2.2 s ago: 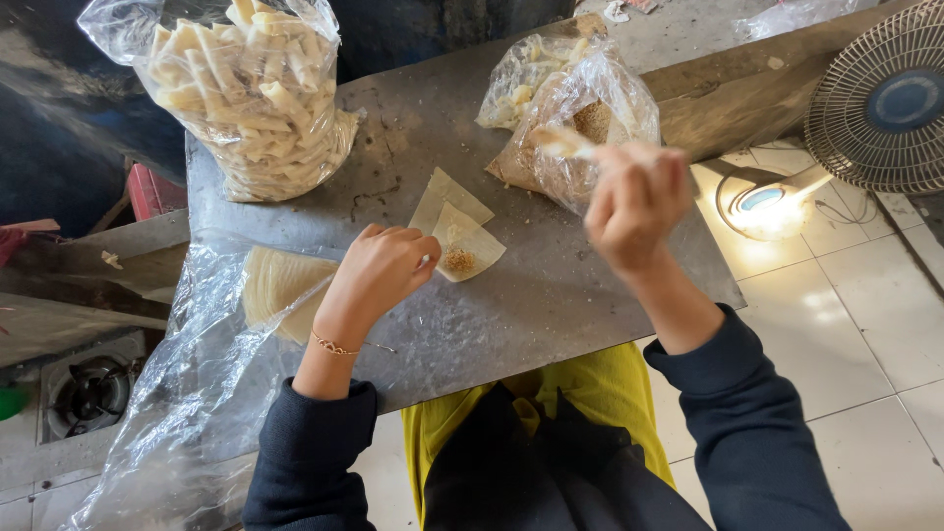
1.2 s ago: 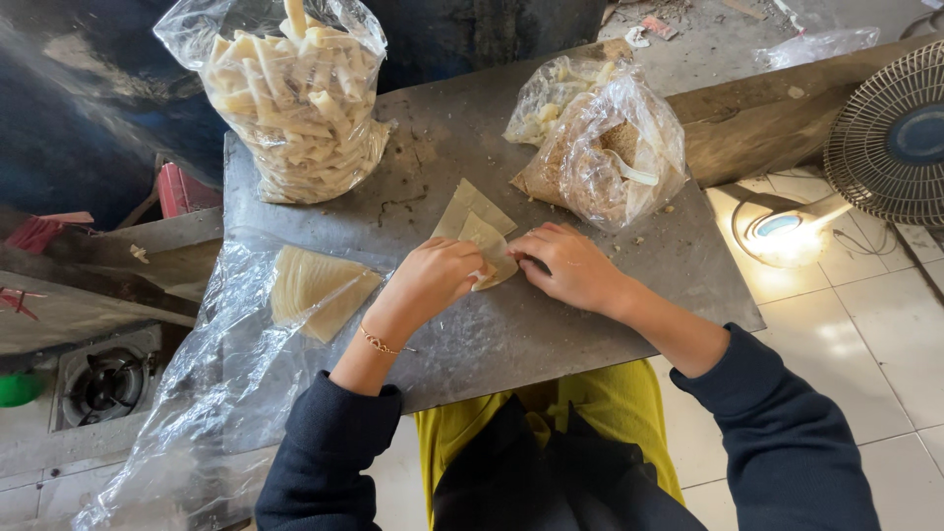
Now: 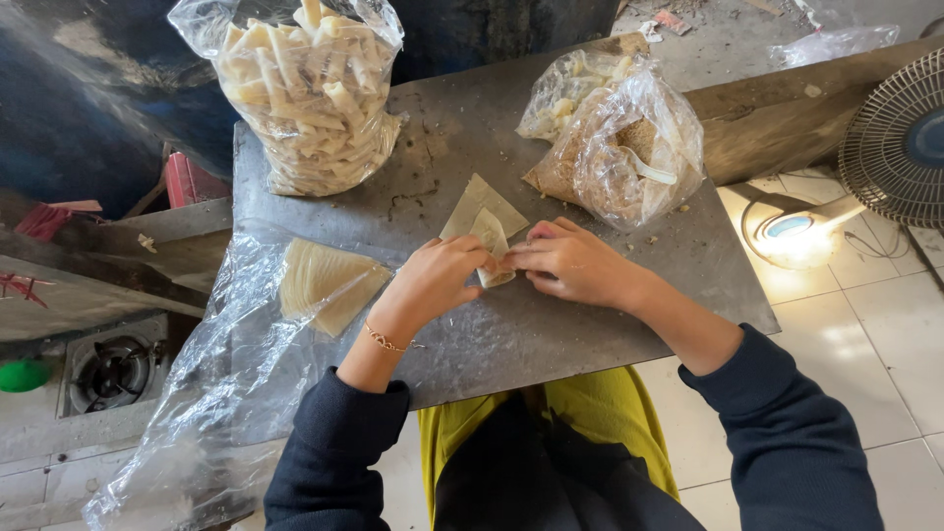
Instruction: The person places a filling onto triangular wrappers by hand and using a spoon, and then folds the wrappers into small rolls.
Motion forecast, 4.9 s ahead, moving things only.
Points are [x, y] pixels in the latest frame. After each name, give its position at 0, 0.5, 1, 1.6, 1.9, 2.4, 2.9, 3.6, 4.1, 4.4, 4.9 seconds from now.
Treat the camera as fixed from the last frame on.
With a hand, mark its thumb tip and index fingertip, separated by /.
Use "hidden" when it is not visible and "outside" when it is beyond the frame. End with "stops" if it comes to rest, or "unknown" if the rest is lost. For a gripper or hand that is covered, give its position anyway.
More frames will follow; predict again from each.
triangular pastry wrapper: [491, 249] [490, 248] [491, 238] [490, 237] [489, 234] stops
left hand: [474, 290]/[488, 272] [481, 272]/[486, 269] [479, 251]/[473, 252] [481, 263]/[478, 260] [480, 265]/[478, 264] [472, 257]/[481, 247] [473, 257]/[477, 258] [475, 255]/[479, 251] [480, 249]/[476, 253] stops
right hand: [531, 282]/[504, 266] [513, 278]/[506, 268] [512, 255]/[514, 245] [510, 257]/[507, 247] [503, 264]/[507, 253] [501, 251]/[510, 244] [501, 253]/[499, 242] [498, 252]/[499, 240] [499, 252]/[503, 244] [500, 248]/[502, 242] [500, 248]/[500, 234]

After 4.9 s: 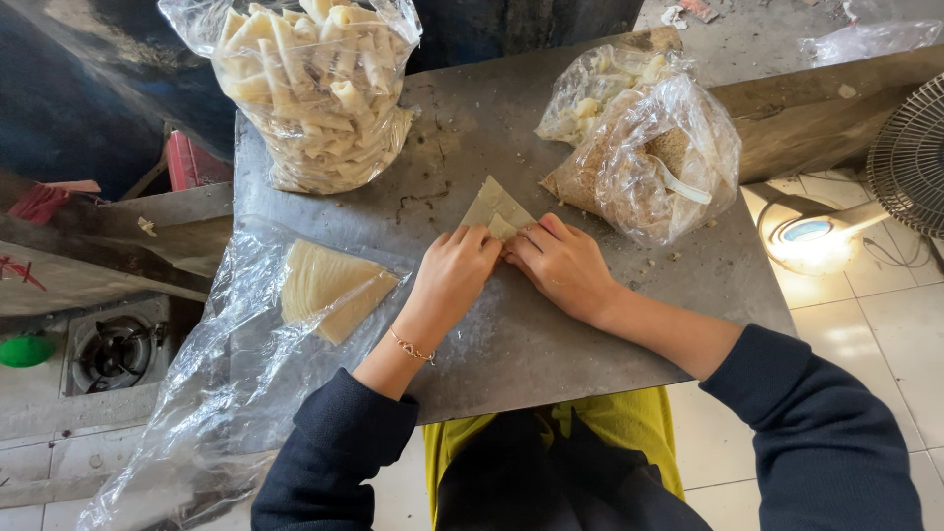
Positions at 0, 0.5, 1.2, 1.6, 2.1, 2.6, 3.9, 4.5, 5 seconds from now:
triangular pastry wrapper: [501, 235] [502, 244] [502, 244] [505, 245] [503, 245] [503, 247] [507, 245] [502, 199] [343, 114]
left hand: [491, 256]/[486, 257] [483, 267]/[483, 271] [485, 266]/[486, 268] [486, 265]/[491, 264] [487, 263]/[494, 253] [492, 260]/[497, 245] [506, 257]/[506, 225] [486, 207]/[489, 207] [389, 95]/[377, 91]
right hand: [513, 258]/[513, 243] [519, 267]/[518, 260] [512, 265]/[518, 256] [512, 273]/[516, 261] [512, 268]/[514, 254] [512, 260]/[514, 245] [541, 245]/[515, 227] [659, 193]/[639, 181] [730, 157]/[713, 132]

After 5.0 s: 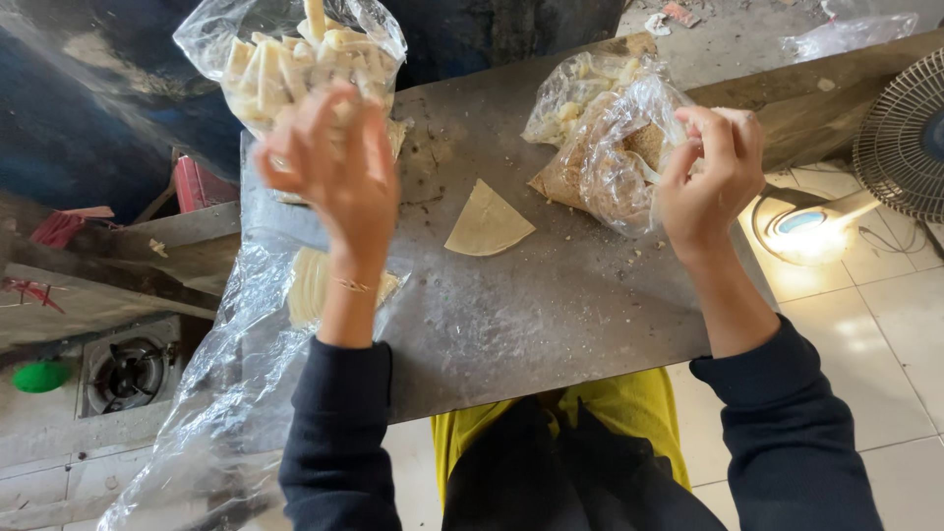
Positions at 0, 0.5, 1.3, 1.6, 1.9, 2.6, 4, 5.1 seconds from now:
white plastic spoon: [659, 176] [662, 178] [702, 138] [681, 137] [661, 140] [688, 133] [600, 224] [666, 154]
triangular pastry wrapper: [487, 223] [493, 222] [528, 249] [538, 265] [539, 266] [537, 261] stops
left hand: [381, 100]/[370, 97] [492, 267]/[489, 251] [521, 285]/[524, 272] [527, 307]/[527, 294] [514, 305]/[518, 292] [507, 290]/[501, 291] [513, 293]/[523, 288] [514, 296]/[526, 282]
right hand: [702, 145]/[683, 122] [666, 171]/[676, 164] [745, 121]/[747, 121] [690, 125]/[696, 127] [677, 136]/[675, 134] [758, 127]/[737, 118] [628, 230]/[632, 248] [588, 262]/[589, 263]

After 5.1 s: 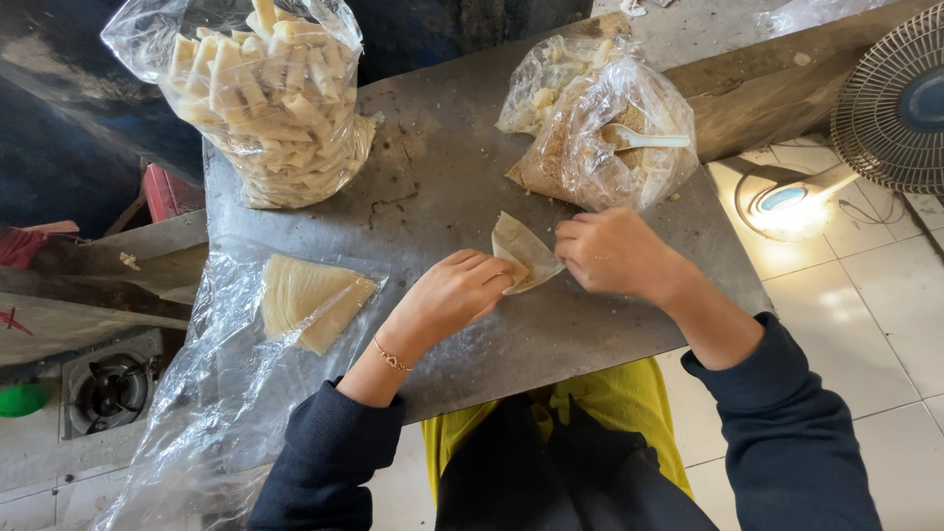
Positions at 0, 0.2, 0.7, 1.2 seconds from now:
right hand: [570, 255]/[571, 256] [565, 269]/[539, 262] [557, 280]/[524, 272] [539, 305]/[530, 268]

